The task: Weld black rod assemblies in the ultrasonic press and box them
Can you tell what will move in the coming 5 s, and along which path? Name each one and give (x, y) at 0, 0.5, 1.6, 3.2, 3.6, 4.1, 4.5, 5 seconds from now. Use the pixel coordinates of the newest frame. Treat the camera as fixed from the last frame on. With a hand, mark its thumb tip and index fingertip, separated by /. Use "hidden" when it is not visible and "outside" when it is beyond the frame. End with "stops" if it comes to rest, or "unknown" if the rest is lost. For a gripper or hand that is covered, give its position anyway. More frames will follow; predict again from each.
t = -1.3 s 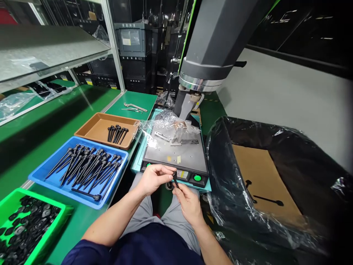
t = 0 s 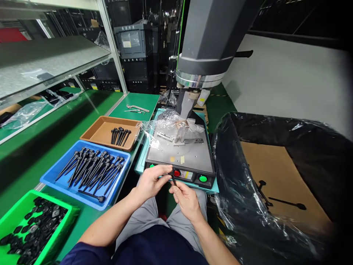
black plastic rod with round head: (175, 182) (181, 193) hidden (184, 126) (182, 129) (180, 132) stops
clear plastic film sheet: (167, 127) (167, 127) (167, 127) (164, 132) (178, 129) (176, 129) (177, 126) (178, 125)
left hand: (170, 178)/(174, 169) (179, 181)/(181, 171) (170, 143)/(173, 138) (171, 145)/(174, 141) (172, 143)/(174, 141) (173, 142)/(173, 139) (177, 147)/(171, 141) (159, 139)/(159, 135)
right hand: (173, 186)/(169, 186) (182, 173)/(176, 172) (170, 147)/(165, 146) (187, 120)/(187, 120) unknown

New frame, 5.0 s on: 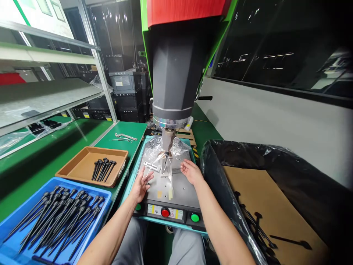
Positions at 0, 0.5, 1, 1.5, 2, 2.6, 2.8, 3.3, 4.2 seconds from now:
clear plastic film sheet: (165, 155) (165, 155) (165, 155) (165, 155) (165, 155) (165, 155) (165, 155) (152, 154) (152, 161)
left hand: (144, 172)/(145, 167) (140, 169)/(132, 163) (131, 185)/(126, 179) (136, 204)/(132, 194) (137, 207)/(132, 195) (128, 188)/(129, 185) (128, 171)/(131, 170) (122, 160)/(125, 157) (157, 176)/(155, 176)
right hand: (182, 162)/(185, 160) (181, 163)/(183, 162) (200, 189)/(202, 187) (196, 217)/(205, 209) (195, 218)/(206, 209) (195, 219)/(205, 210) (195, 220)/(205, 210) (197, 220)/(205, 210) (185, 206)/(187, 202)

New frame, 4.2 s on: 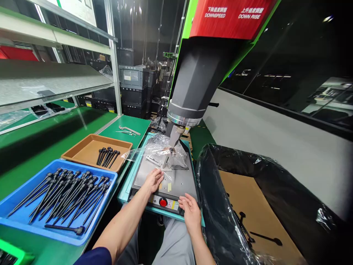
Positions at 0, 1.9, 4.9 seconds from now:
black plastic rod with round head: (169, 157) (166, 198) hidden
right hand: (184, 197)/(185, 194) (174, 188)/(171, 186) unknown

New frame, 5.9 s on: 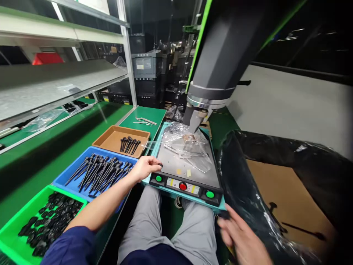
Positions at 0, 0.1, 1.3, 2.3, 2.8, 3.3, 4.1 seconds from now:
black plastic rod with round head: (231, 237) (205, 219) (198, 209) (205, 182) (213, 193) (195, 160) (191, 143)
small black round cap: (161, 166) (174, 169) (193, 186) (203, 174) (212, 176) (194, 151) (193, 135)
left hand: (163, 168)/(161, 165) (176, 174)/(173, 170) (194, 188)/(193, 186) (189, 165)/(186, 166) (186, 157)/(190, 158) stops
right hand: (223, 214)/(221, 205) (200, 201)/(199, 191) (194, 189)/(190, 183) (201, 170)/(200, 169) (213, 175)/(209, 175) (193, 153)/(192, 149) (190, 135)/(191, 133)

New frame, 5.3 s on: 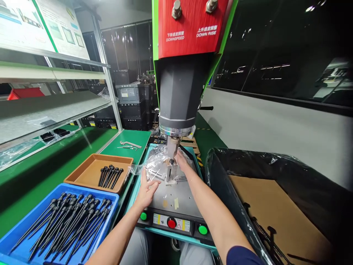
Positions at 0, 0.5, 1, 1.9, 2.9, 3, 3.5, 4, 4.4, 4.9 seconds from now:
left hand: (159, 184)/(158, 184) (149, 179)/(150, 179) (148, 180)/(150, 180) (145, 177)/(146, 176) (142, 213)/(138, 200) (142, 213)/(137, 200) (142, 213)/(138, 200) (151, 194)/(152, 195) (151, 187)/(152, 184) (155, 187)/(155, 181)

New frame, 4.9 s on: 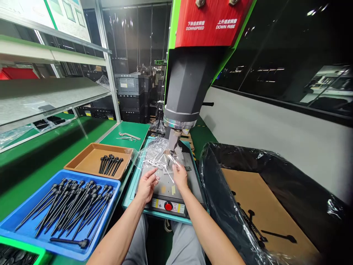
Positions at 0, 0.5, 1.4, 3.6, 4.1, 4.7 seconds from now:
black plastic rod with round head: (169, 160) (171, 156) (176, 186) hidden hidden (174, 229)
small black round cap: hidden hidden hidden outside (27, 242) (147, 198)
left hand: (156, 174)/(156, 169) (156, 171)/(156, 165) (162, 195)/(162, 186) outside (37, 241)/(39, 231) (147, 199)/(148, 192)
right hand: (174, 166)/(173, 162) (170, 152)/(171, 150) (172, 188)/(173, 181) unknown

